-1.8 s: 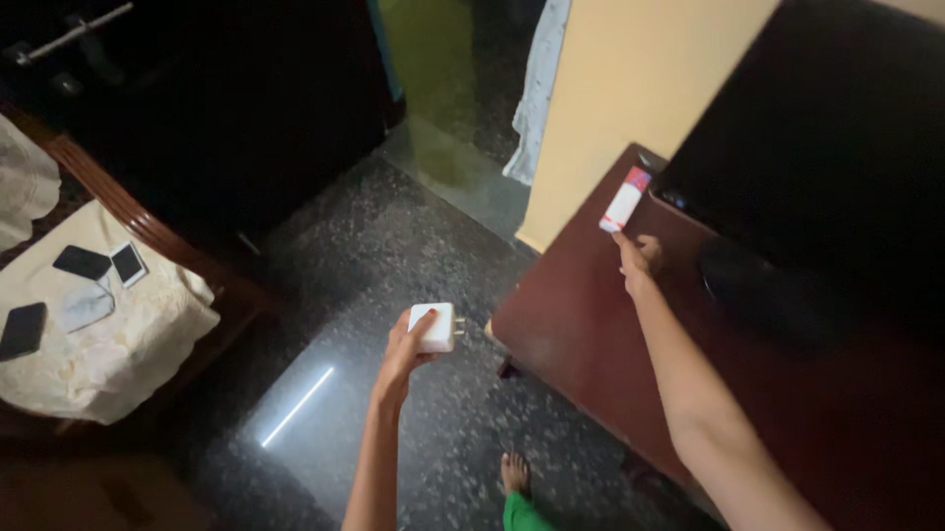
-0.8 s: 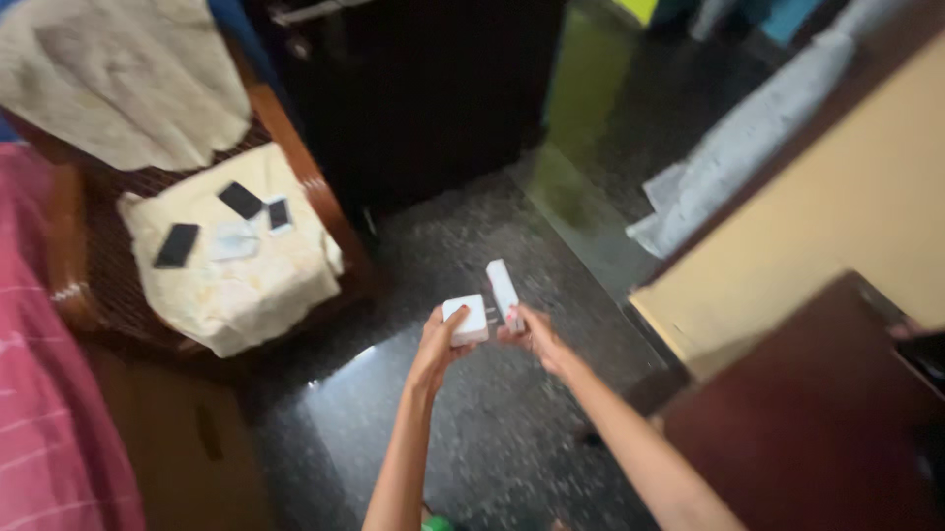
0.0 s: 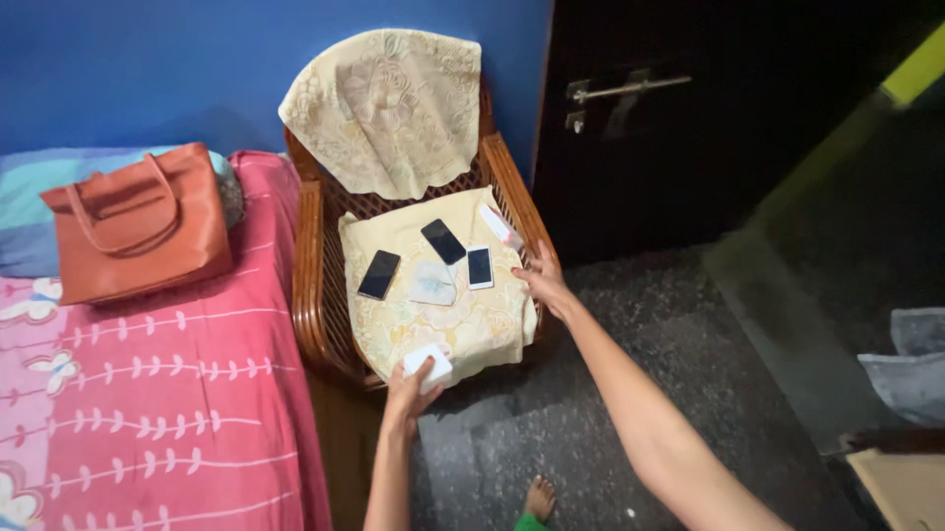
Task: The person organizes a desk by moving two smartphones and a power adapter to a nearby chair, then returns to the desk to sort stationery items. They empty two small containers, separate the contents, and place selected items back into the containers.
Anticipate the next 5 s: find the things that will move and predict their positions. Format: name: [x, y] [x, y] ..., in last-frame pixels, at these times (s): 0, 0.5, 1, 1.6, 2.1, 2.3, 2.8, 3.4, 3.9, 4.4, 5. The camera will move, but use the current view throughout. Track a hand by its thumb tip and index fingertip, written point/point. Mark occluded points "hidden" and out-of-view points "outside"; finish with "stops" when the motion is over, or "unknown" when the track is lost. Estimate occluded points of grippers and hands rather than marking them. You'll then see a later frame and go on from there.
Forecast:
white power adapter: [427, 366] [417, 290] [430, 266] [415, 198] [415, 198] [415, 198] hidden hidden hidden hidden hidden
slim white and pink box: [499, 226] [407, 199] [407, 199] [407, 199] [407, 199] [407, 199] hidden hidden hidden hidden hidden
left hand: [431, 356]/[425, 353] [418, 277]/[420, 281] [430, 249]/[424, 257] [428, 242]/[411, 222] [507, 249]/[508, 238] [552, 264]/[556, 250] [696, 374]/[711, 359] outside outside outside outside
right hand: [518, 272]/[541, 246] [512, 294]/[510, 291] [463, 332]/[462, 331] [433, 287]/[433, 285] [504, 276]/[505, 269] [545, 287]/[549, 283] [704, 421]/[710, 408] outside outside outside outside

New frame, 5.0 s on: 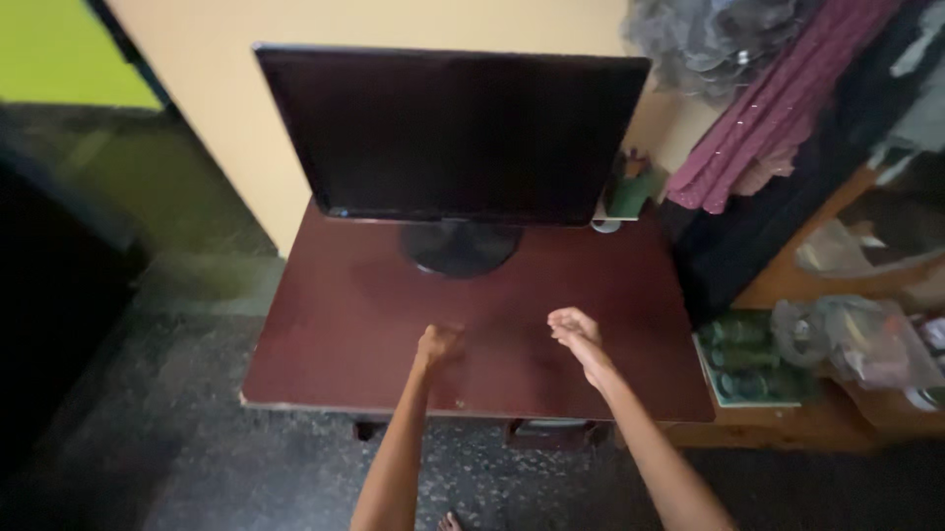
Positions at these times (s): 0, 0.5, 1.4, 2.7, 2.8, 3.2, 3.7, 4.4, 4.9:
pink-handled pliers: [251, 236] [251, 236] [251, 236] [297, 204] [309, 211] [332, 227] [339, 235] [431, 269] [657, 373]
left hand: [459, 334]/[464, 329] [402, 321]/[394, 308] [278, 318]/[285, 341] [274, 329]/[282, 348] [276, 331]/[278, 345] [276, 332]/[277, 342] [278, 328]/[284, 340] [338, 305]/[339, 295] [590, 298]/[607, 315]
right hand: [555, 329]/[551, 321] [538, 332]/[554, 305] [333, 263]/[329, 234] [350, 246]/[323, 232] [362, 255]/[333, 237] [391, 254]/[356, 229] [372, 260]/[369, 241] [441, 301]/[437, 291] [634, 393]/[625, 383]

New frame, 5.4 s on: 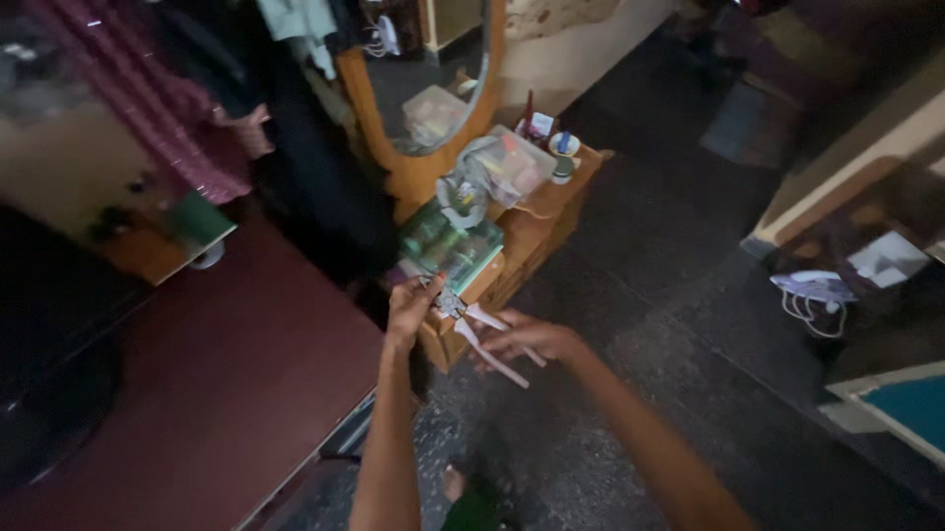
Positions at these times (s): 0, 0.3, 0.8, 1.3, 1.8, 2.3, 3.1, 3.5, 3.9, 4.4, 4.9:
pink-handled pliers: [472, 324] [508, 292] [538, 256] [504, 235] [506, 221] [509, 224] hidden hidden hidden hidden hidden
left hand: [442, 281]/[443, 290] [465, 272]/[468, 274] [456, 283]/[457, 283] [459, 275]/[461, 272] [460, 302]/[465, 303] [458, 281]/[463, 279] [356, 363]/[358, 338] [196, 529]/[188, 514] outside outside outside
right hand: [484, 345]/[471, 332] [533, 322]/[511, 304] [531, 269]/[529, 268] [506, 247]/[505, 248] [520, 228]/[506, 227] [519, 249]/[510, 251] [404, 238]/[398, 235] [232, 362]/[223, 359] [179, 437]/[164, 428] [192, 398]/[177, 388] [234, 216]/[220, 202]

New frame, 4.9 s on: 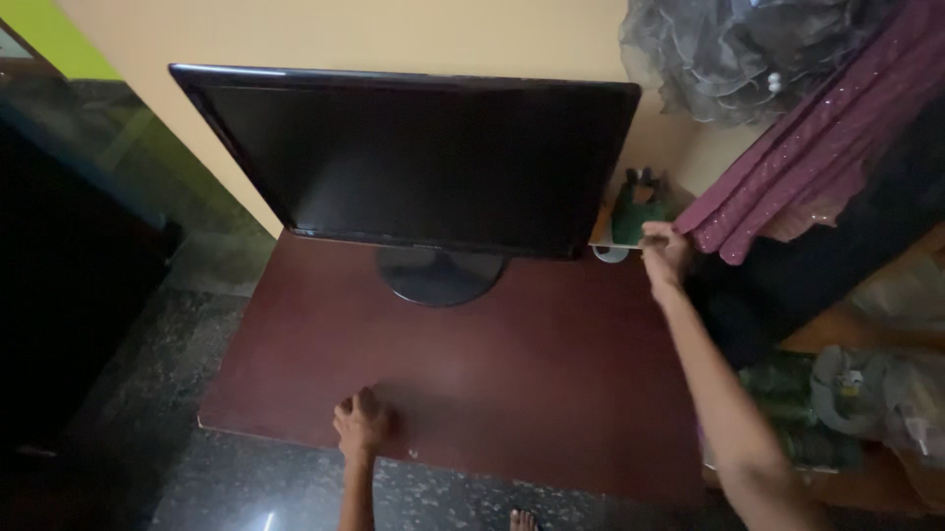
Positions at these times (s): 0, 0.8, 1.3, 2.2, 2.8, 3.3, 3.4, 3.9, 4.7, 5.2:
orange and green double pen holder: [626, 223] [630, 230] [629, 279] [545, 331] [478, 364] [480, 374] [480, 373] [401, 368] [399, 347] [389, 344]
bunch of thin pens with a wooden stick: [641, 184] [644, 194] [668, 270] [565, 330] [509, 325] [504, 336] [502, 339] [419, 321] [421, 311] [423, 298]
bunch of markers with a yellow tube: hidden hidden [642, 227] [561, 285] [446, 349] [445, 361] [446, 365] [360, 364] [360, 337] [351, 336]
left hand: [387, 405]/[365, 387] [396, 413]/[367, 384] [400, 413]/[374, 382] [388, 415]/[378, 378] [414, 379]/[399, 339] [475, 373]/[445, 321] [471, 369]/[446, 331] [381, 362]/[363, 344] [386, 339]/[361, 319] [387, 330]/[353, 305]
right hand: [643, 244]/[645, 226] [648, 230]/[657, 217] [630, 292]/[641, 283] [537, 358]/[543, 345] [537, 354]/[533, 350] [492, 358]/[483, 302] [488, 348]/[479, 313] [404, 332]/[395, 322] [397, 294]/[401, 293] [400, 271]/[407, 274]

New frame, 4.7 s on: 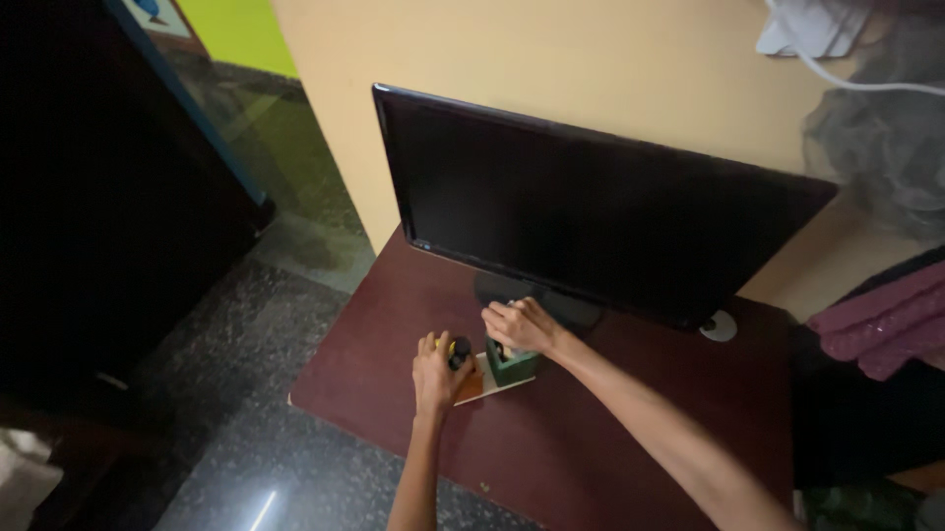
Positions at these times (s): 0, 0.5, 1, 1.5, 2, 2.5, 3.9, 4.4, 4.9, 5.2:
orange and green double pen holder: [489, 370] [491, 367] [488, 374] [488, 374] [488, 374] [488, 374] [488, 374] [488, 374] [488, 356] [489, 346]
bunch of thin pens with a wooden stick: [511, 339] [524, 328] [558, 306] [571, 334] [623, 332] [577, 369] [576, 383] stops
small clear plastic packet: hidden [526, 341] [550, 322] [563, 334] [624, 339] [578, 363] [636, 362] [631, 356] [625, 348] [625, 348]
left hand: [470, 358]/[450, 333] [478, 351]/[452, 320] [547, 329]/[516, 277] [536, 328]/[542, 285] [614, 346]/[606, 298] [585, 377]/[565, 355] [520, 406]/[526, 395] [463, 402]/[423, 358] [489, 366]/[441, 311] [475, 342]/[457, 316]
right hand: [489, 317]/[493, 317] [499, 296]/[504, 301] [517, 276]/[522, 278] [546, 272]/[552, 281] [663, 295]/[645, 302] [573, 376]/[574, 369] [638, 366]/[634, 368] [619, 358]/[622, 352] [523, 376]/[537, 317] [516, 369]/[533, 314]

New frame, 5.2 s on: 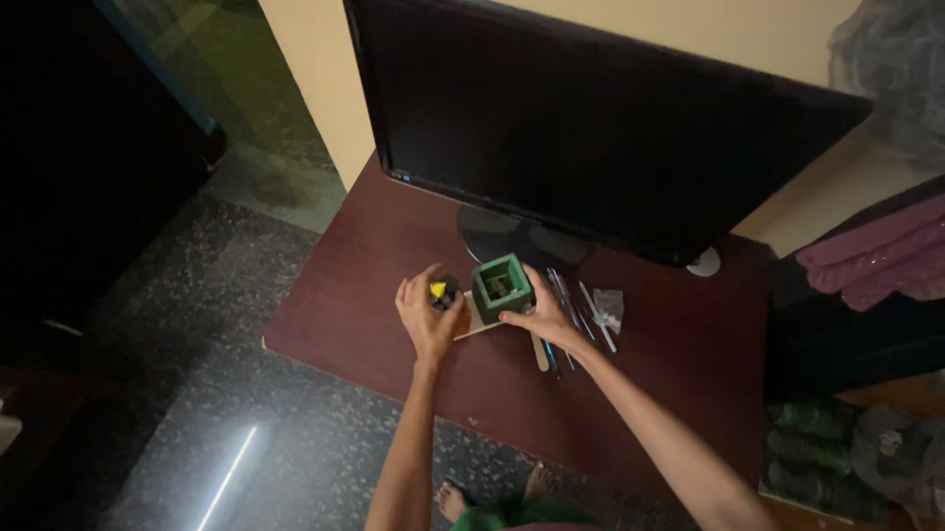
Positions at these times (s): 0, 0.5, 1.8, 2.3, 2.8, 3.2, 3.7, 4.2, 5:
orange and green double pen holder: [475, 299] [474, 302] [466, 303] [466, 303] [466, 303] [466, 303] [466, 303] [475, 312] [450, 322]
bunch of markers with a yellow tube: [443, 292] [438, 282] [577, 318] [576, 336] [577, 327] [583, 327] [593, 318] stops
left hand: [458, 293]/[440, 266] [454, 278]/[438, 261] [545, 273]/[545, 275] [556, 297]/[552, 294] [550, 308]/[544, 297] [555, 318]/[556, 292] [441, 316]/[392, 266] [442, 317]/[409, 261] [403, 312]/[369, 308]
right hand: [501, 318]/[518, 261] [502, 323]/[518, 268] [613, 293]/[561, 309] [575, 342]/[565, 325] [588, 335]/[588, 305] [603, 335]/[599, 320] [531, 317]/[539, 264] [507, 316]/[522, 269] [491, 330]/[491, 327]

